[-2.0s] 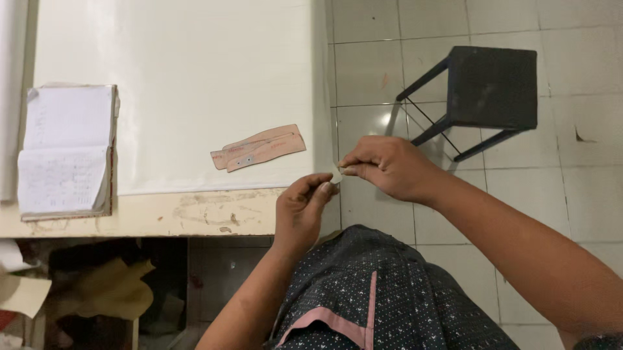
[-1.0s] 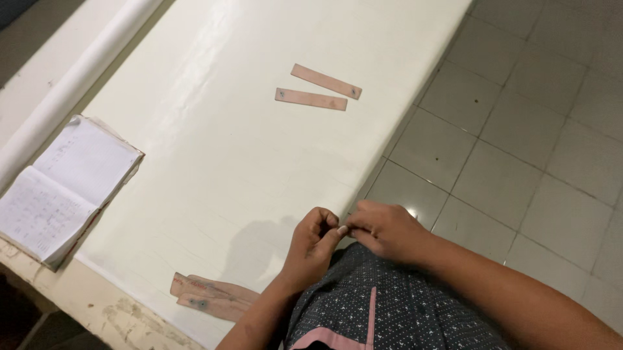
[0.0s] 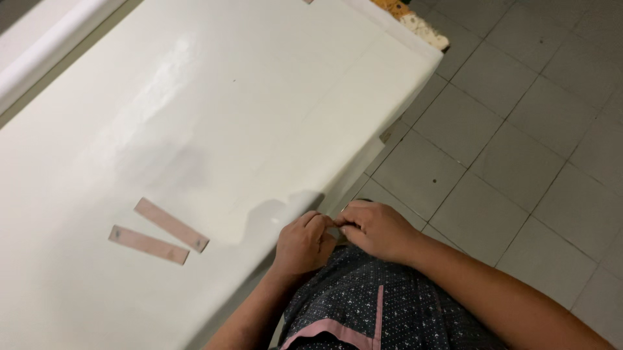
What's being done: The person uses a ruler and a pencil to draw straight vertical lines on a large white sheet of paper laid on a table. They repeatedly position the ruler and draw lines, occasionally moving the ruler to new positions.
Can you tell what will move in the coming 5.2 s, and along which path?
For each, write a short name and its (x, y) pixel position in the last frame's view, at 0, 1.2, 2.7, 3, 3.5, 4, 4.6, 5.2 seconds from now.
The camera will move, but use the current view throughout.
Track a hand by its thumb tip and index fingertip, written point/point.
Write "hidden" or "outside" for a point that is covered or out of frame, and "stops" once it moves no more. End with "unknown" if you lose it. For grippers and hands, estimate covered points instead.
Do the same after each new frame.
pinkish-brown ruler strip with red lettering: (308, 2) (308, 2) outside stops
thin yellow pencil: hidden (386, 52) outside outside outside outside outside outside
left hand: (327, 233)/(329, 225) (344, 154)/(333, 141) (310, 16)/outside (311, 15)/outside (316, 13)/outside stops
right hand: (344, 231)/(343, 227) (392, 38)/(374, 38) outside outside outside outside outside outside

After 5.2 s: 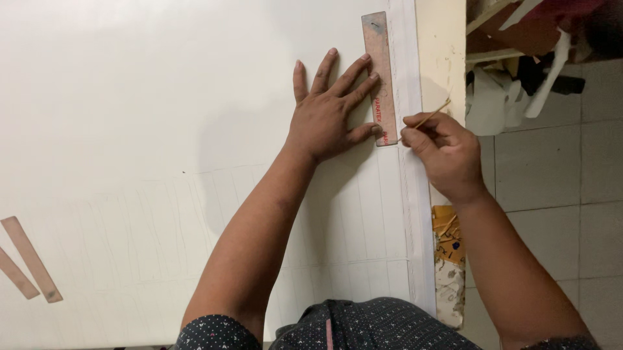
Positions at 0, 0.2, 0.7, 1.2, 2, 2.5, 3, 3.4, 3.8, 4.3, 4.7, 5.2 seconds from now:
pinkish-brown ruler strip with red lettering: (380, 80) (378, 79) (378, 77) (374, 75) (372, 74) (381, 67) (376, 67) (370, 70) (361, 65) (364, 71) (367, 70) (374, 69)
thin yellow pencil: (424, 121) (413, 142) (406, 150) (405, 146) (446, 80) (392, 116) (391, 74) outside outside outside (411, 95) (419, 129)
left hand: (381, 135)/(377, 75) (382, 135)/(377, 75) (380, 134)/(379, 74) (379, 133)/(379, 71) (402, 123)/(397, 102) (432, 164)/(433, 145) (423, 139)/(416, 109) (420, 113)/(408, 114) (407, 116)/(397, 110) (388, 115)/(386, 103) (371, 114)/(380, 84) (375, 114)/(402, 92)
right hand: (409, 134)/(407, 128) (400, 146)/(398, 139) (397, 154)/(395, 145) (393, 150)/(394, 141) (423, 85)/(425, 80) (384, 130)/(384, 122) (380, 85)/(386, 80) (386, 6)/(383, 11) outside/(378, 1) outside (410, 99)/(411, 98) (414, 132)/(415, 131)

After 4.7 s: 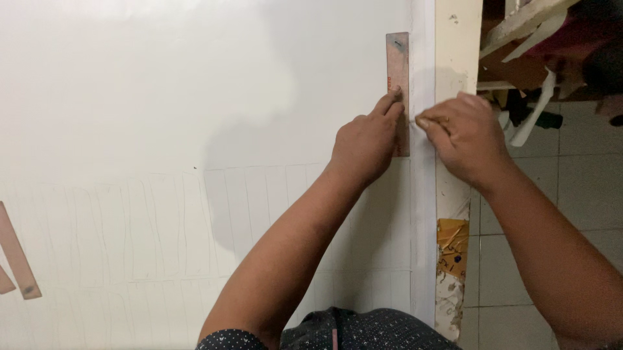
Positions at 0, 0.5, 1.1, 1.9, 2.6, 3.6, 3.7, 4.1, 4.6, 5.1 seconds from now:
pinkish-brown ruler strip with red lettering: (398, 93) (399, 93) (367, 92) (375, 94) (373, 96) (376, 96) (377, 96) (378, 96) (376, 91) (378, 89)
thin yellow pencil: (424, 121) (430, 153) hidden hidden hidden (400, 158) (398, 159) (415, 159) (379, 132) (377, 114)
left hand: (384, 134)/(395, 107) (387, 135)/(415, 117) (372, 148)/(374, 95) (381, 158)/(375, 103) (377, 159)/(369, 99) (380, 153)/(372, 99) (381, 153)/(373, 98) (379, 153)/(373, 98) (405, 179)/(411, 157) (401, 166)/(402, 150)
right hand: (423, 124)/(423, 123) (426, 156)/(426, 155) (401, 139)/(393, 124) (392, 146)/(388, 126) (386, 154)/(387, 124) (396, 162)/(392, 157) (394, 164)/(391, 158) (410, 161)/(411, 158) (371, 141)/(375, 142) (366, 123)/(374, 121)

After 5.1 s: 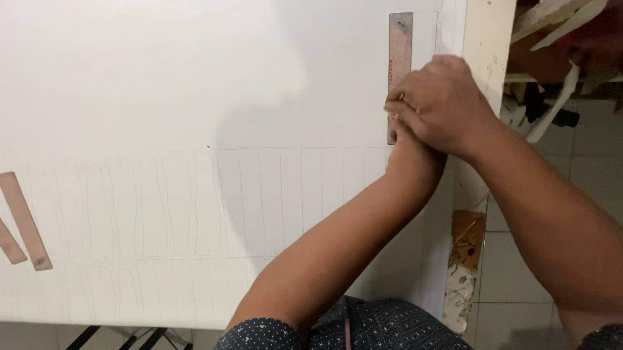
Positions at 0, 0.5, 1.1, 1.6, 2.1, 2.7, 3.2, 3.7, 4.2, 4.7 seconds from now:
pinkish-brown ruler strip with red lettering: (399, 74) (402, 77) (402, 79) (392, 77) (381, 73) (379, 79) stops
thin yellow pencil: (399, 99) outside outside outside hidden hidden hidden hidden (409, 139) (398, 149)
left hand: (417, 156)/(419, 139) (424, 107)/(415, 109) (410, 119)/(410, 113) (351, 112)/(344, 96) (371, 135)/(371, 77) (375, 145)/(373, 90) stops
right hand: (387, 108)/(395, 106) outside/(403, 4) (428, 1)/outside (452, 12)/(461, 12) (405, 118)/(400, 95) (396, 127)/(394, 102) (391, 130)/(393, 102) (393, 133)/(394, 103) (409, 141)/(402, 141) (394, 153)/(392, 151)

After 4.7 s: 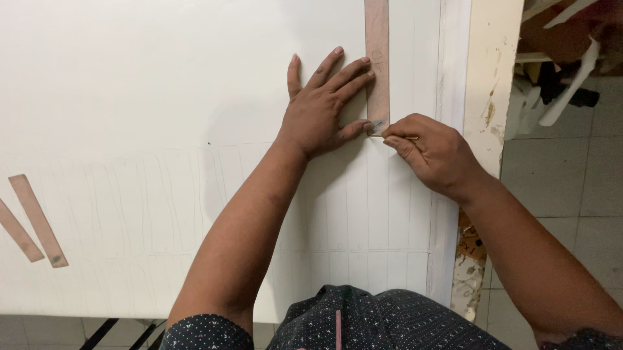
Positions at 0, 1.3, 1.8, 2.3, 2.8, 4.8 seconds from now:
pinkish-brown ruler strip with red lettering: (378, 67) (381, 69) (381, 66) (382, 67) (345, 75) (352, 77)
thin yellow pencil: (395, 137) (381, 45) outside outside (409, 125) hidden
left hand: (375, 132)/(372, 76) (415, 115)/(404, 85) (401, 94)/(391, 104) (399, 94)/(398, 81) (348, 114)/(338, 64) (318, 274)/(315, 261)
right hand: (391, 142)/(389, 140) (368, 56)/(375, 55) outside outside (379, 119)/(378, 99) (405, 92)/(412, 95)

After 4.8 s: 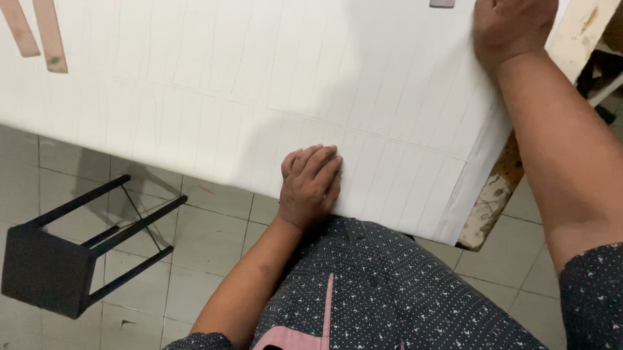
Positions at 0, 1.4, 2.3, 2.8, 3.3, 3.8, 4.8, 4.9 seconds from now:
pinkish-brown ruler strip with red lettering: (442, 3) (442, 3) (442, 3) (442, 3) (442, 3) outside outside outside
left hand: (339, 174)/(340, 160) (324, 138)/(313, 112) (313, 144)/(306, 120) (312, 146)/(305, 122) (399, 57)/(409, 12) (408, 16)/outside (439, 32)/outside (440, 33)/outside
right hand: outside/(499, 6) outside (518, 28)/(532, 9) (504, 31)/(515, 10) (465, 27)/(475, 4) (464, 36)/(471, 14) stops

